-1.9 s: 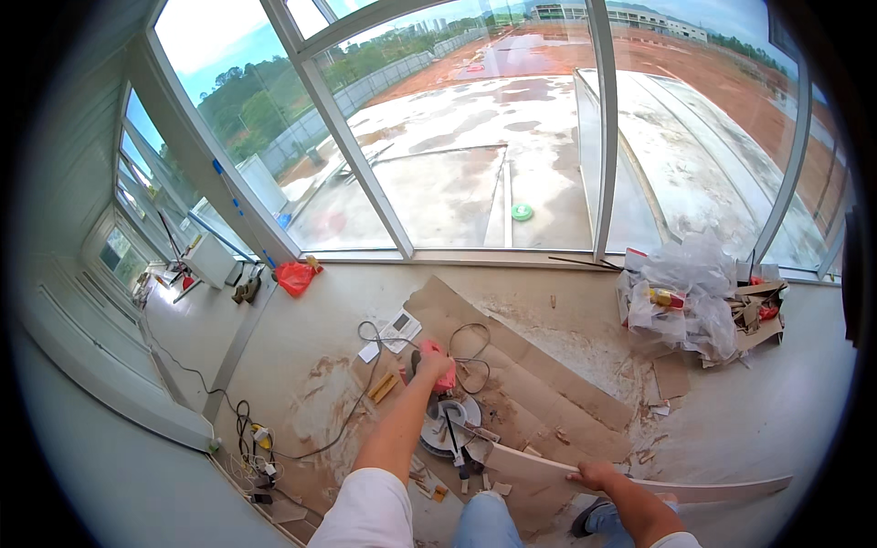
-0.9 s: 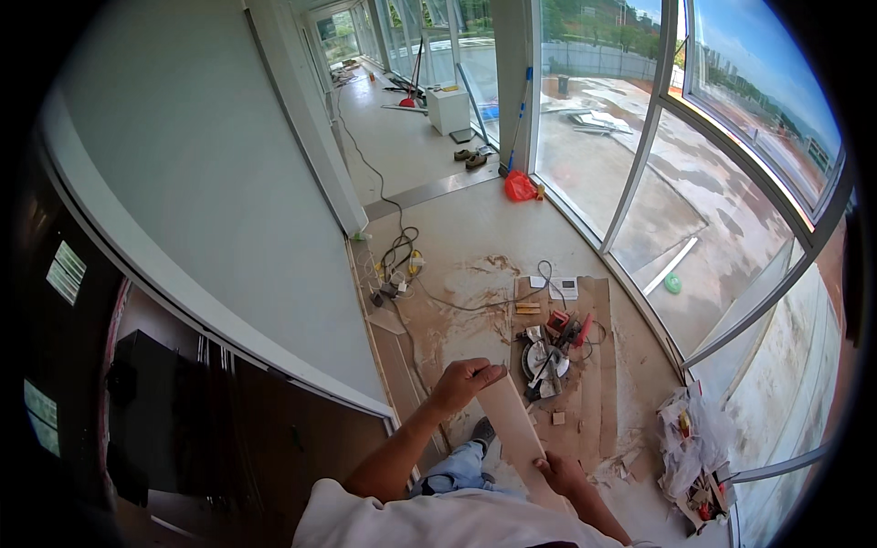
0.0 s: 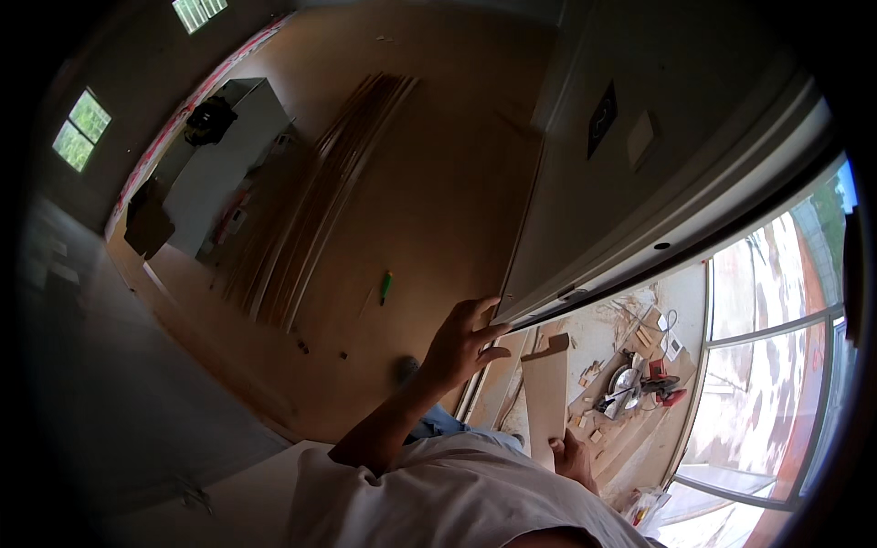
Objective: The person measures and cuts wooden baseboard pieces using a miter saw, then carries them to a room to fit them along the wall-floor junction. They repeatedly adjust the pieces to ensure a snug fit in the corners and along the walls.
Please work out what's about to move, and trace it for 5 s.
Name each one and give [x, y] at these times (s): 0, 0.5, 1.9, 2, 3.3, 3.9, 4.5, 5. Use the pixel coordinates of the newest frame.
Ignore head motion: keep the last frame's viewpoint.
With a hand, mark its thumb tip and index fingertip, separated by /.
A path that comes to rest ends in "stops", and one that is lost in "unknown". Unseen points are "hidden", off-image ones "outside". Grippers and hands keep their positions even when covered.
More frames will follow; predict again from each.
long light wooden baseboard: [551, 452] [461, 242] [440, 98] [439, 89] [461, 62] [499, 38] [519, 30] [527, 53]
left hand: [500, 343]/[509, 320] [456, 302]/[460, 305] outside outside outside [424, 22]/[421, 23] outside [514, 52]/[515, 54]
right hand: [551, 438]/[553, 439] [445, 182]/[462, 204] [413, 114]/[419, 123] [422, 99]/[427, 107] [449, 54]/[452, 57] [489, 29]/[490, 35] [513, 21]/[514, 24] [523, 46]/[524, 49]

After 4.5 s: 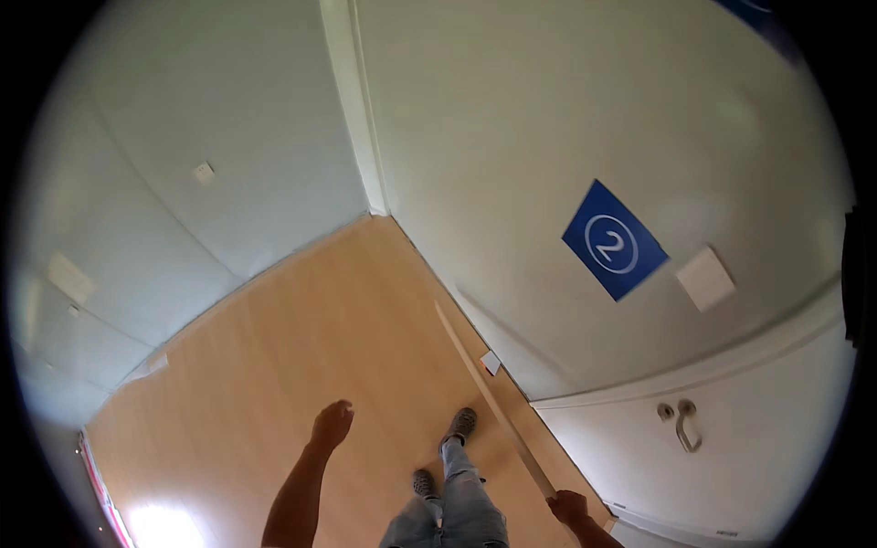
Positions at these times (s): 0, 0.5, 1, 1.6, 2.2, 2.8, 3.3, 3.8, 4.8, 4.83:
long light wooden baseboard: [518, 441] [480, 358] [484, 344] [471, 331] [478, 352] [485, 357] [468, 314] stops
small white box with orange edge: [491, 362] [491, 362] [481, 372] [453, 374] [425, 376] stops
left hand: [353, 414]/[350, 409] [466, 390]/[468, 388] [474, 381]/[478, 372] [469, 327]/[455, 315] [469, 332]/[462, 325] [455, 311]/[454, 308] [452, 323]/[451, 314] [426, 327]/[428, 319] [371, 298]/[365, 291] [371, 298]/[365, 291]
right hand: [547, 499]/[556, 502] [509, 410]/[517, 415] [497, 386]/[502, 384] [477, 353]/[484, 357] [488, 378]/[493, 380] [504, 375]/[507, 376] [487, 385]/[492, 380] [488, 390]/[491, 385] [462, 335]/[465, 336] [458, 322]/[461, 322]

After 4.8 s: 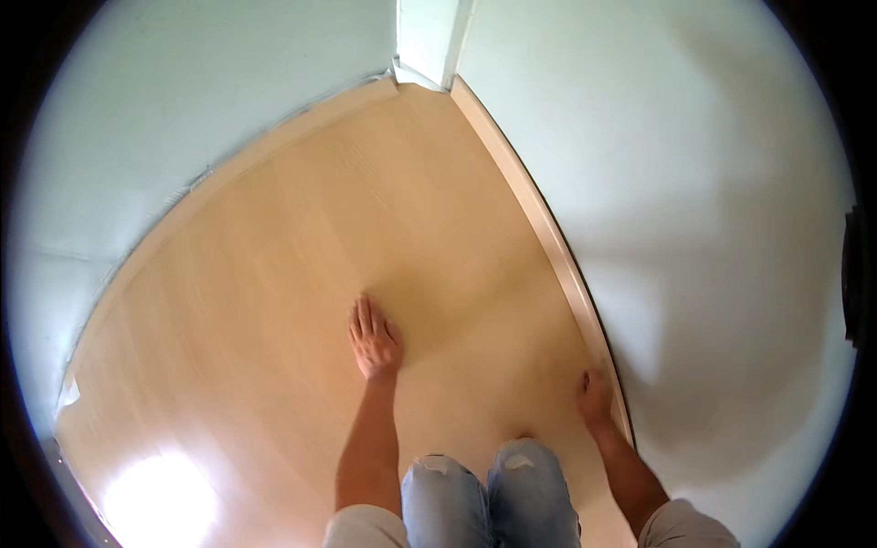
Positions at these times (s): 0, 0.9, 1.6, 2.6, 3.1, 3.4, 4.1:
long light wooden baseboard: [582, 308] [568, 281] [570, 279] [574, 360] stops
left hand: [388, 321]/[371, 301] [394, 339]/[379, 320] [395, 342]/[379, 322] [388, 329]/[371, 307] [361, 302]/[353, 277] [387, 451]/[386, 419] outside
right hand: [584, 381]/[588, 380] [563, 266]/[575, 270] [569, 271]/[582, 276] [507, 370]/[521, 378] [471, 379]/[486, 377] [513, 538]/[513, 537] outside

